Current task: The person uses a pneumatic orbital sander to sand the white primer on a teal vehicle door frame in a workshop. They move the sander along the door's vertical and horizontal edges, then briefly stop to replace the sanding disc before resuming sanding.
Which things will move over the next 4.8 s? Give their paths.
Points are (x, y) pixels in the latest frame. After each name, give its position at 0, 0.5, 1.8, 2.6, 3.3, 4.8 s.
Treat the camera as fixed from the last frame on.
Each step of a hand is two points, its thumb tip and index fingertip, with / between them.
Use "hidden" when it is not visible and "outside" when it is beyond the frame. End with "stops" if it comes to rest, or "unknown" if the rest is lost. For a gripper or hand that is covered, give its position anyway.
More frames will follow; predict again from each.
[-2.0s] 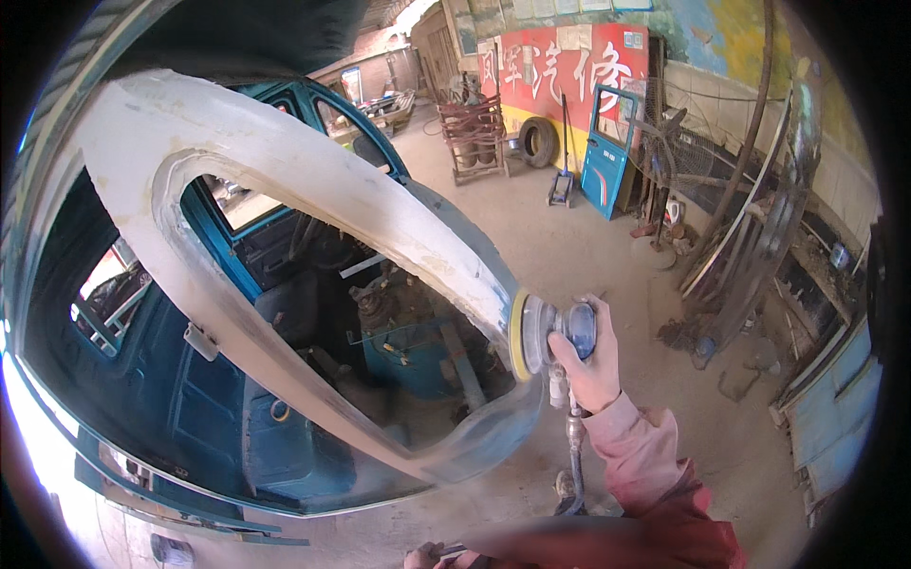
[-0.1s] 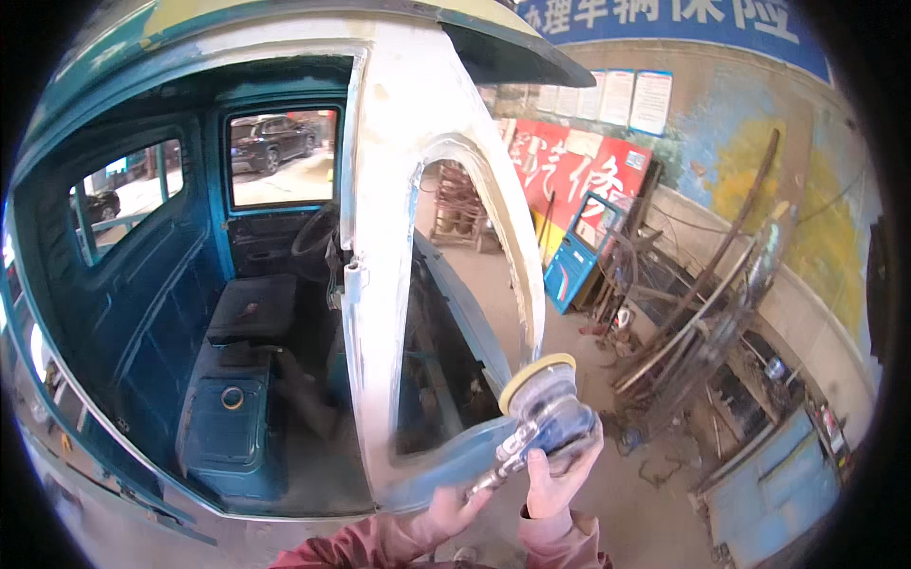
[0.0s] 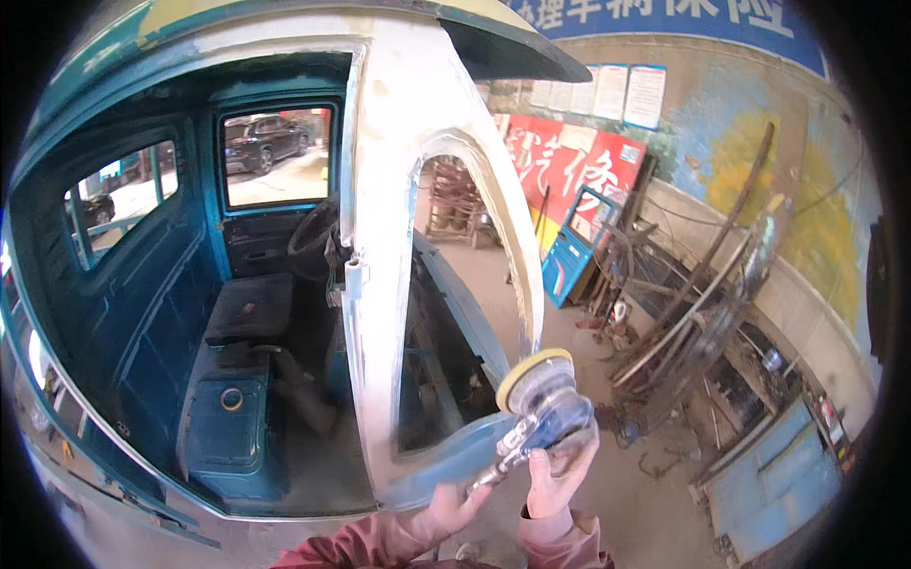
pneumatic orbital sander: (545, 403) (562, 431) (537, 400) (555, 392) (560, 369) (563, 414)
black air hose: hidden hidden (514, 531) (530, 519) (553, 492) (548, 516)
left hand: (487, 488)/(494, 470) (497, 520)/(510, 506) (534, 418)/(503, 394) (555, 408)/(519, 393) (567, 388)/(518, 368) (569, 437)/(521, 407)
right hand: (530, 457)/(577, 421) (527, 509)/(506, 480) (557, 482)/(565, 474) (580, 474)/(588, 472) (584, 454)/(591, 449) (579, 491)/(583, 483)

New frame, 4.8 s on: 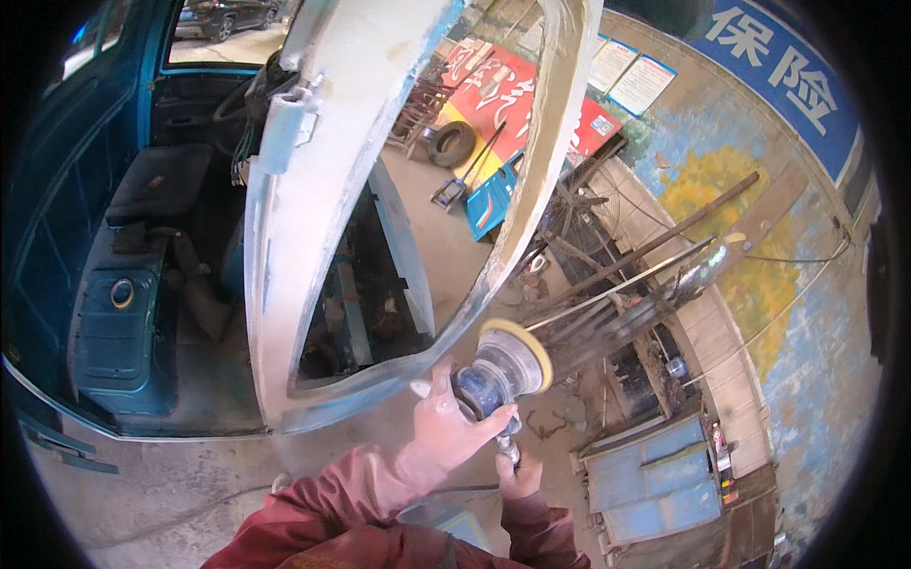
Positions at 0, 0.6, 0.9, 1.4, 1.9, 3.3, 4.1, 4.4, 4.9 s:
pneumatic orbital sander: (497, 374) (484, 431) (461, 445) (446, 432) (420, 446) outside outside outside outside
black air hose: (467, 488) (463, 496) (431, 513) hidden hidden outside outside outside outside
left hand: (510, 410)/(457, 362) (486, 460)/(459, 417) (465, 468)/(443, 426) (443, 457)/(430, 423) (418, 472)/(405, 429) outside outside outside outside
right hand: (495, 459)/(499, 450) (475, 507)/(473, 504) (462, 511)/(457, 513) (435, 504)/(434, 497) (414, 515)/(412, 509) outside outside outside outside

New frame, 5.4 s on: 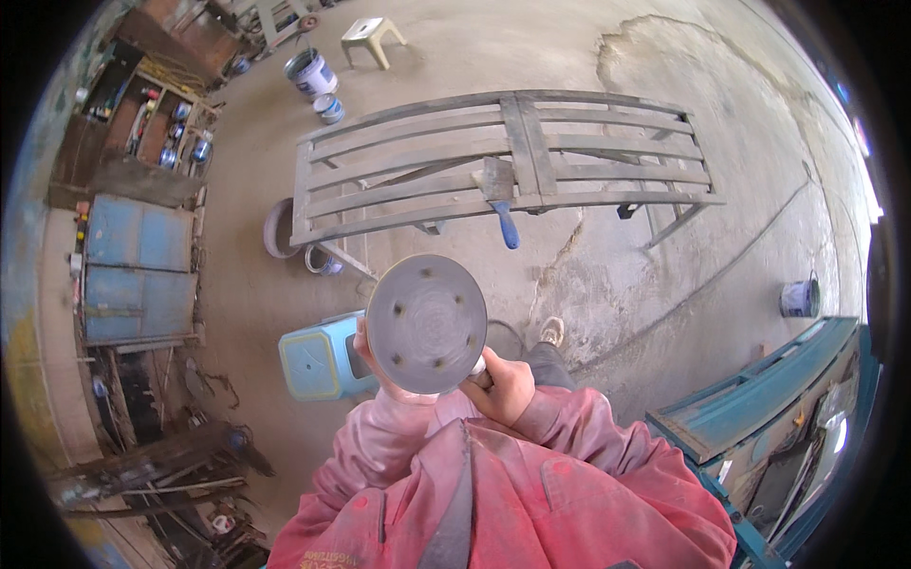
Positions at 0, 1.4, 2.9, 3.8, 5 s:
pneumatic orbital sander: (426, 324) (599, 233) (735, 233) (740, 399) (724, 443)
black air hose: (507, 329) (655, 304) hidden hidden hidden
left hand: (369, 328)/(400, 300) (573, 210)/(572, 198) (701, 276)/(707, 260) (716, 362)/(727, 352) (738, 352)/(741, 350)
right hand: (453, 381)/(463, 353) (619, 317)/(598, 289) (743, 329)/(775, 327) (744, 403)/(730, 419) (723, 430)/(731, 436)

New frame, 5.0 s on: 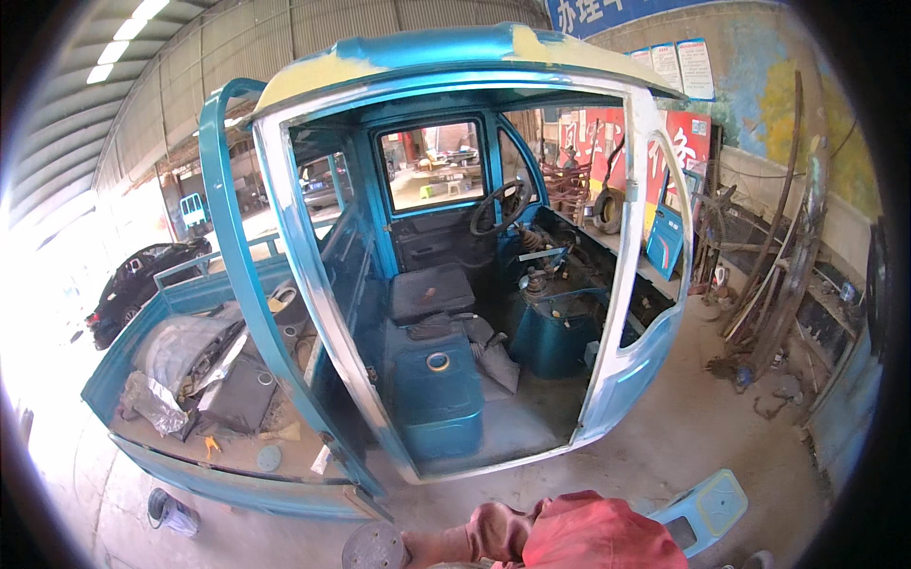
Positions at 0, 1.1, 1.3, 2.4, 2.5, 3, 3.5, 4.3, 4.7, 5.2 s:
pneumatic orbital sander: (377, 548) (274, 528) (261, 533) (318, 497) (321, 493) (317, 480) (261, 475) (346, 491) (325, 477) (305, 466)
black air hose: hidden hidden hidden hidden hidden hidden hidden (266, 518) (280, 530) hidden
left hand: outside outside outside (275, 567)/(264, 558) (276, 561)/(263, 554) (271, 548)/(256, 546) (222, 528)/(215, 526) (271, 564)/(267, 562) (278, 500)/(272, 491) (284, 477)/(275, 450)
right hand: outside/(374, 557) (276, 544)/(259, 527) (264, 555)/(245, 537) (308, 526)/(291, 516) (311, 524)/(294, 514) (321, 518)/(308, 505) (264, 503)/(262, 488) (332, 513)/(342, 492) (310, 497)/(322, 477) (287, 481)/(300, 470)

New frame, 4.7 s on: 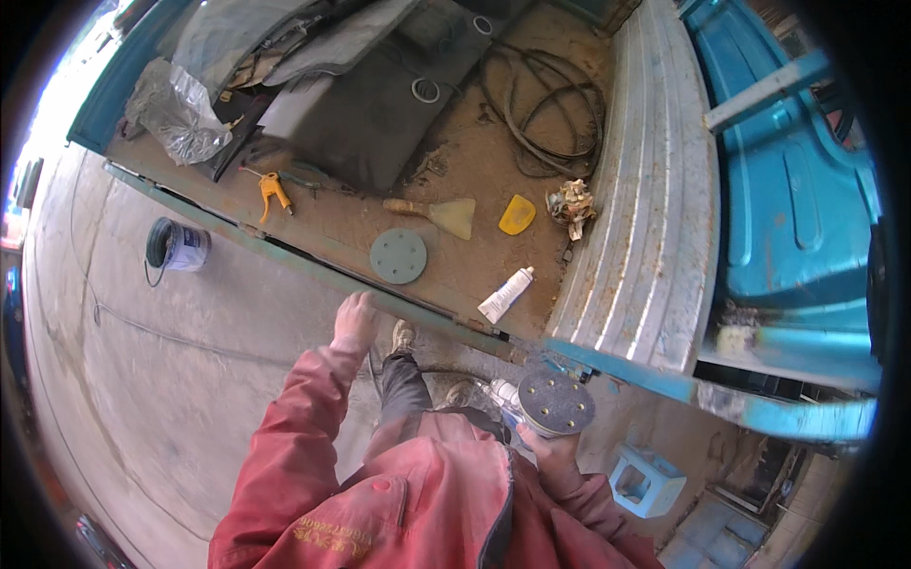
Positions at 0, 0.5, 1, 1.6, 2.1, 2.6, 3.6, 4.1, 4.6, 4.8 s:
pneumatic orbital sander: (552, 404) (526, 374) (517, 366) (507, 380) (499, 392) (523, 472) (544, 505) (506, 509) stops
green sanding disc: (399, 256) (399, 256) (409, 263) (401, 262) (430, 278) (545, 507) (547, 526) (545, 561) stops
left hand: (377, 313)/(370, 293) (410, 291)/(403, 232) (404, 294)/(406, 237) (398, 260)/(391, 239) (404, 242)/(419, 233) (529, 467)/(528, 448) (508, 500)/(534, 450) (517, 522)/(548, 491) stops
right hand: (516, 428)/(540, 394) (485, 394)/(508, 370) (482, 360)/(508, 334) (474, 368)/(504, 338) (467, 387)/(505, 346) (483, 464)/(525, 423) (563, 489)/(555, 467) (520, 500)/(504, 458) (501, 513)/(501, 460) (499, 511)/(501, 460)

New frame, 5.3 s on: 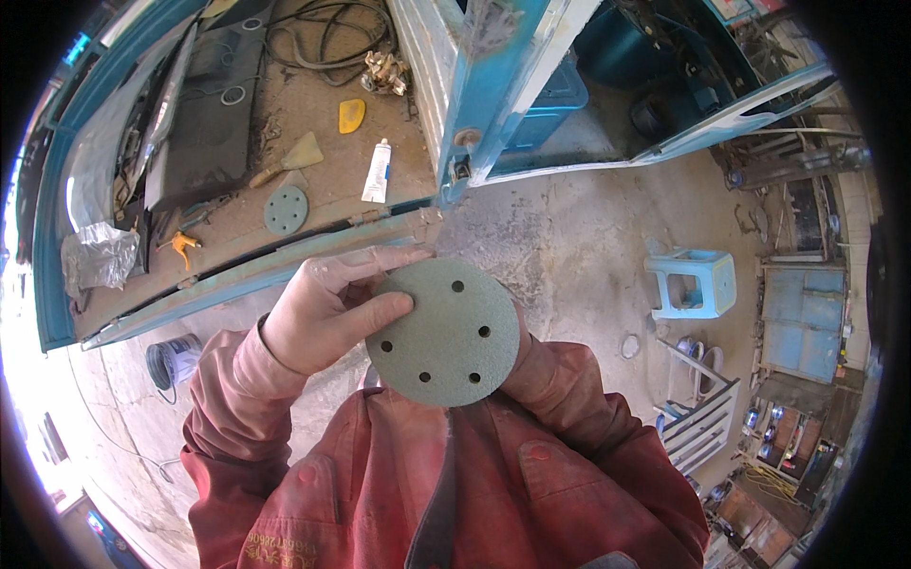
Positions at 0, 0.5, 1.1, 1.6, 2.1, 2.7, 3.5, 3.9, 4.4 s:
pneumatic orbital sander: (448, 336) (443, 339) (440, 346) (468, 350) (472, 304) (436, 290) (430, 278) (401, 316) (411, 319)
green sanding disc: (441, 331) (433, 336) (430, 345) (464, 356) (454, 319) (419, 286) (404, 285) (371, 313) (373, 303)
left hand: (406, 310)/(421, 264) (398, 314)/(409, 268) (383, 328)/(398, 270) (474, 302)/(471, 287) (464, 268)/(454, 263) (396, 205)/(420, 224) (338, 177)/(385, 195) (303, 211)/(368, 261) (314, 229)/(357, 252)
right hand: (428, 331)/(410, 286) (427, 338)/(410, 289) (419, 348)/(407, 292) (428, 341)/(431, 265) (444, 287)/(433, 255) (425, 328)/(418, 247) (445, 307)/(421, 233) (417, 298)/(394, 246) (419, 252)/(402, 236)

